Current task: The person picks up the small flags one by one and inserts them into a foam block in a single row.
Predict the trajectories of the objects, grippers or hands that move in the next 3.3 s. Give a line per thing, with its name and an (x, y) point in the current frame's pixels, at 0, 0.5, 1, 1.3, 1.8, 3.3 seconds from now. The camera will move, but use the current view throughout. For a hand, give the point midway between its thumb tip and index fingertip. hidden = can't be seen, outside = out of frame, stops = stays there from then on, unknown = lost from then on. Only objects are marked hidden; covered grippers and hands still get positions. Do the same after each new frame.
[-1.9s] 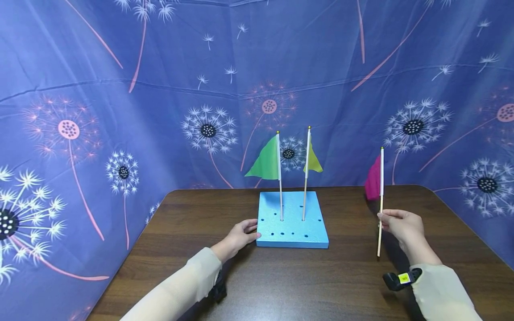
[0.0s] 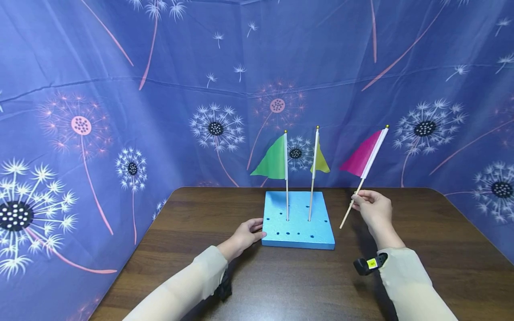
pink flag on a wooden stick: (365, 166) (363, 164) (363, 163) (360, 164) (353, 164) hidden
right hand: (362, 196) (357, 193) (353, 191) (350, 191) (348, 191) unknown

